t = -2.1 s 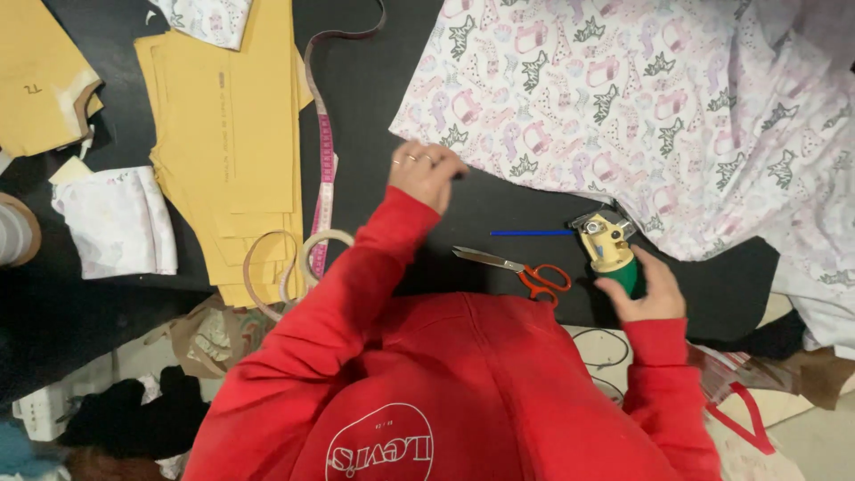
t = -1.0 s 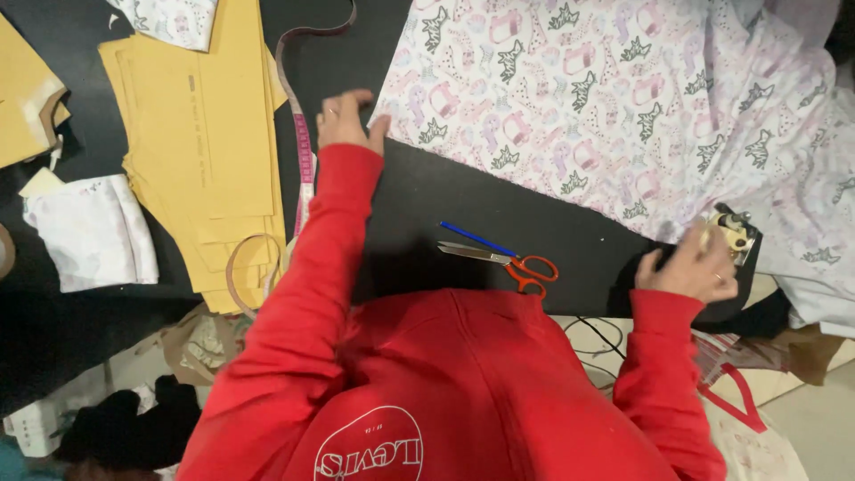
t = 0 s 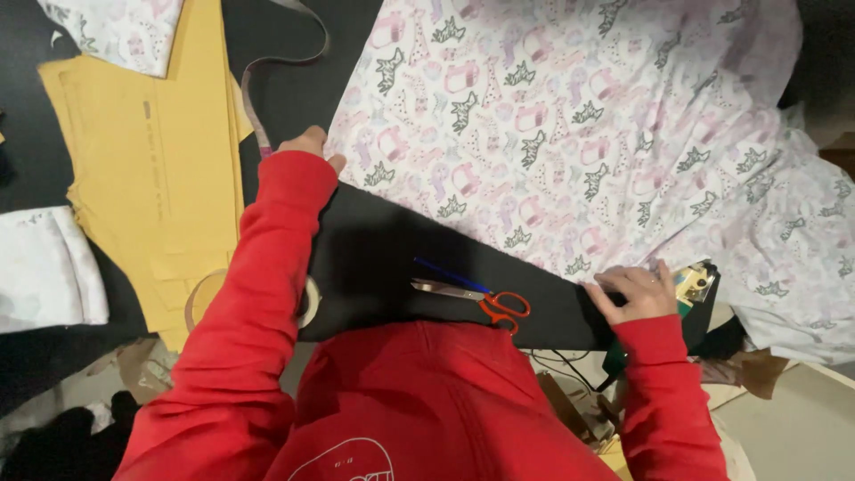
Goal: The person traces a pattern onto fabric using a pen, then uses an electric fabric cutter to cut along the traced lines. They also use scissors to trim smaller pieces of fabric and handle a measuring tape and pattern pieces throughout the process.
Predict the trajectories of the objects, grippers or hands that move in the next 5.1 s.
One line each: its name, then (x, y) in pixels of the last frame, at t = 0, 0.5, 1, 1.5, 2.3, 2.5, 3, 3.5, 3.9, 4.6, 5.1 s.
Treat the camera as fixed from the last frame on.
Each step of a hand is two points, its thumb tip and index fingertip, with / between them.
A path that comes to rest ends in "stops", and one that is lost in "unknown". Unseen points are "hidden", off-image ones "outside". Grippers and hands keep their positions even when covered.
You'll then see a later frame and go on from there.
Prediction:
white fabric with pink print: (561, 127) (622, 90) (622, 95) (638, 98) (582, 150) (556, 151) (525, 155) stops
blue pen: (452, 275) (452, 275) (452, 275) (452, 275) (452, 275) (452, 275) (475, 275) (487, 245) (479, 251) (525, 233) (628, 236)
yellow paper pattern piece: (160, 147) (160, 147) (160, 147) (160, 147) (160, 147) (160, 147) (160, 147) (227, 187) (230, 190) (236, 182) (503, 230)
left hand: (344, 153)/(322, 135) outside outside outside (390, 220)/(386, 215) (402, 237)/(394, 216) (384, 246)/(370, 221) (173, 315)/(132, 322) (157, 308)/(153, 304) (208, 316)/(213, 305) (476, 179)/(502, 160)
right hand: (611, 279)/(612, 271) (778, 87)/(787, 87) (789, 74)/(806, 80) (657, 271)/(670, 246) (641, 312)/(640, 306) (600, 324)/(603, 310) (462, 313)/(472, 296) (458, 292)/(465, 283) (449, 295)/(454, 286) (466, 272)/(466, 258) (584, 273)/(583, 240)

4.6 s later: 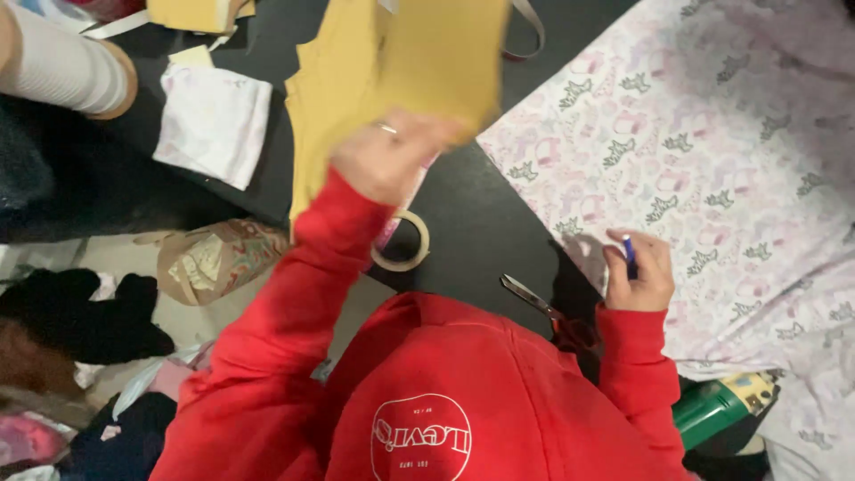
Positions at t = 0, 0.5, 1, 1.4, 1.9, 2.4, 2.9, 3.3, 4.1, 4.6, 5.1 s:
white fabric with pink print: (701, 180) (701, 180) (701, 180) (701, 180) (701, 180) (749, 189) (750, 188) (754, 186) (741, 198) (713, 210) (722, 206)
blue pen: (631, 259) (715, 315) (735, 322) (722, 302) (734, 313) (735, 311) (737, 312) (735, 311) (777, 353) (657, 353) (685, 370)
yellow paper pattern piece: (434, 67) (612, 246) (630, 215) (621, 197) (623, 200) (622, 196) (627, 204) (626, 201) (700, 216) (721, 216) (721, 216)
left hand: (420, 148)/(447, 137) (664, 178)/(700, 173) (528, 113)/(527, 105) (544, 106)/(538, 100) (540, 110)/(524, 96) (531, 130)/(521, 99) (533, 141)/(541, 132) (522, 137)/(540, 122) (523, 129)/(513, 110) (526, 121)/(521, 115) (541, 107)/(530, 107)
right hand: (611, 250)/(620, 237) (697, 314)/(702, 289) (710, 309)/(732, 303) (705, 291)/(721, 287) (703, 298)/(723, 304) (704, 296)/(722, 302) (705, 298)/(722, 303) (706, 298)/(722, 303) (759, 325)/(765, 335) (649, 351)/(669, 346) (685, 359)/(694, 359)

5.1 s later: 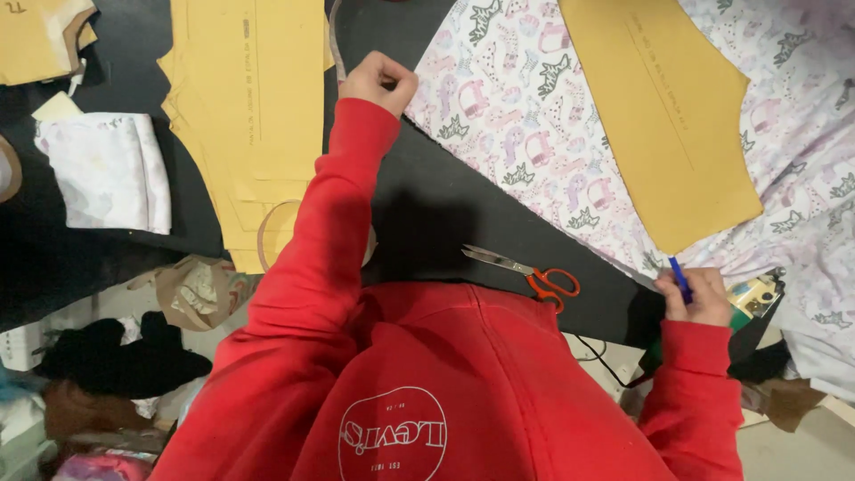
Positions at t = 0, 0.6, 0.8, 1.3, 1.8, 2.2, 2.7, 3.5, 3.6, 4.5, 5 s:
white fabric with pink print: (641, 114) (649, 111) (648, 108) (636, 108) (659, 109) (716, 109) (686, 91) stops
blue pen: (680, 279) (722, 293) (724, 306) (656, 287) (743, 237) (805, 110) (790, 141) (689, 131) (695, 134) (726, 137) (665, 168)
yellow paper pattern piece: (664, 114) (664, 114) (664, 114) (664, 114) (664, 114) (664, 114) (671, 104) (570, 120) (568, 121) (562, 116) (563, 106)
left hand: (411, 76)/(401, 79) (424, 66)/(421, 67) (418, 73)/(414, 74) (404, 113)/(389, 110) (516, 148)/(521, 140) (570, 164)/(589, 118) (568, 187)/(593, 132) (441, 65)/(433, 40) (435, 58)/(429, 38) (443, 56)/(448, 45) (480, 83)/(478, 47)
right hand: (659, 281)/(668, 278) (704, 287)/(714, 293) (706, 299)/(713, 306) (640, 286)/(652, 286) (722, 235)/(732, 235) (789, 127)/(795, 127) (749, 146)/(784, 146) (656, 155)/(681, 135) (656, 158)/(681, 137) (705, 142)/(708, 143) (635, 152)/(653, 150)

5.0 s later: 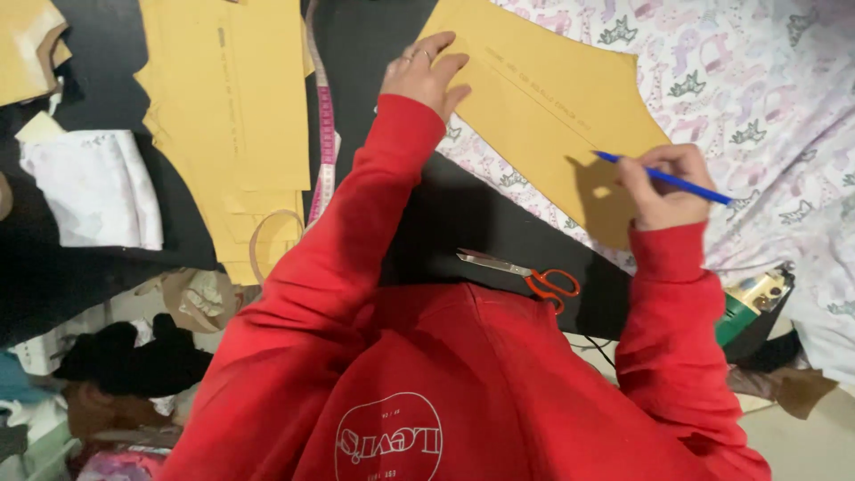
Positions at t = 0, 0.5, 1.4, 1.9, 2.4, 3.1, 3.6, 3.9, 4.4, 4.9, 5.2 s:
blue pen: (664, 178) (458, 90) (662, 271) outside (625, 38) (680, 92) (721, 207) (734, 197) (700, 195) (680, 195) (762, 220)
yellow paper pattern piece: (554, 110) (565, 88) stops
pink and white measuring tape: (326, 123) (326, 123) (326, 123) (326, 123) (326, 123) (326, 123) (326, 123) (326, 123) (325, 71) (400, 157) (435, 119)
left hand: (463, 92)/(458, 54) (414, 68)/(431, 61) (415, 64)/(432, 59) (494, 54)/outside (499, 61)/outside (612, 137)/(639, 66) (604, 161)/(633, 64) (580, 187)/(609, 138) (430, 11)/outside (624, 148)/(654, 145) (623, 142)/(633, 141)
right hand: (631, 162)/(650, 159) (447, 91)/(444, 84) (648, 265)/(643, 258) outside (618, 26)/(614, 28) (674, 87)/(672, 74) (721, 199)/(719, 191) (722, 187)/(733, 168) (669, 194)/(694, 177) (707, 184)/(681, 178) (738, 190)/(756, 202)

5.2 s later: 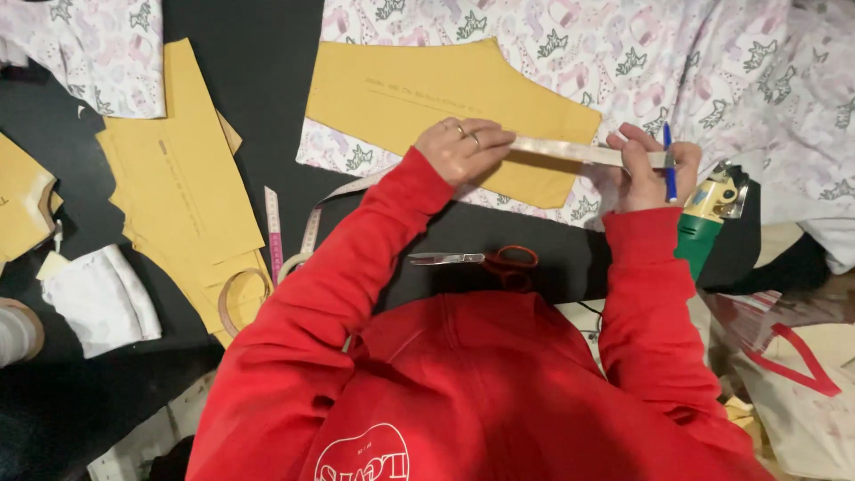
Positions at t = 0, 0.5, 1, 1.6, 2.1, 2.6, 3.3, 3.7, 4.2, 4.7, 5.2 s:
white fabric with pink print: (588, 67) (588, 67) (588, 67) (588, 67) (588, 67) (588, 67) (598, 89) (611, 82) (622, 82) (674, 56) (674, 56)
blue pen: (669, 163) (630, 156) (637, 168) (625, 202) (615, 198) (643, 213) (601, 196) (618, 202) (614, 198) (664, 189) (628, 165)
yellow paper pattern piece: (454, 107) (454, 107) (454, 107) (454, 107) (454, 107) (457, 101) (468, 103) (481, 109) stops
pink and white measuring tape: (327, 200) (329, 179) (333, 168) stops
left hand: (496, 151)/(502, 148) (520, 163)/(539, 147) (549, 186)/(563, 156) (555, 188)/(588, 157) (559, 184)/(589, 157) (550, 199)/(551, 134) (559, 213)/(580, 137) (569, 212)/(603, 140) (569, 211)/(605, 136) (565, 213)/(606, 134) (561, 217)/(606, 127)
right hand: (630, 146)/(659, 148) (598, 155)/(616, 156) (600, 168)/(621, 163) (614, 186)/(627, 171) (605, 183)/(616, 171) (638, 194)/(612, 199) (572, 193)/(569, 204) (584, 199)/(582, 209) (584, 194)/(584, 200) (685, 176)/(662, 166) (619, 165)/(632, 147)

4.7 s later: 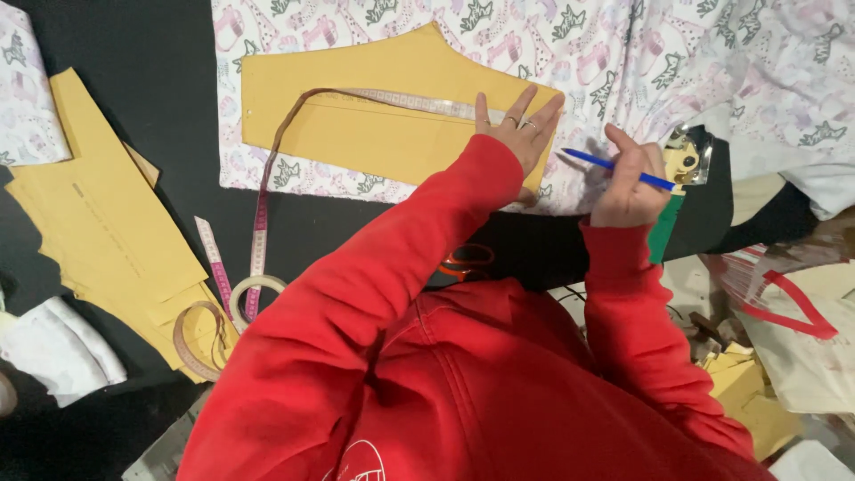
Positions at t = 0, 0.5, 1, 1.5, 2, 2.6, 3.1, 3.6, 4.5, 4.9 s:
blue pen: (617, 167) (574, 147) (598, 217) (546, 157) (711, 365) (570, 420) (569, 429) (567, 405) (585, 284) (507, 303)
yellow paper pattern piece: (403, 107) (403, 107) (403, 107) (397, 101) (753, 196) (674, 397) (640, 396) (670, 396) hidden hidden
pink and white measuring tape: (262, 204) (262, 204) (262, 204) (250, 209) (278, 231) (264, 273) stops
left hand: (525, 203)/(554, 110) (521, 208)/(553, 103) (526, 198)/(555, 99) (455, 159)/(454, 138) (275, 280)/(272, 276) (575, 372)/(627, 342) (578, 371)/(622, 342) (585, 375)/(627, 352) (408, 344)/(397, 339) (336, 355)/(311, 355)
right hand: (637, 151)/(612, 142) (566, 148)/(575, 127) (586, 212)/(584, 208) (525, 160)/(535, 161) (718, 329)/(725, 323) (613, 418)/(615, 416) (575, 413)/(573, 412) (582, 406)/(574, 390) (593, 278)/(585, 278) (472, 321)/(475, 300)

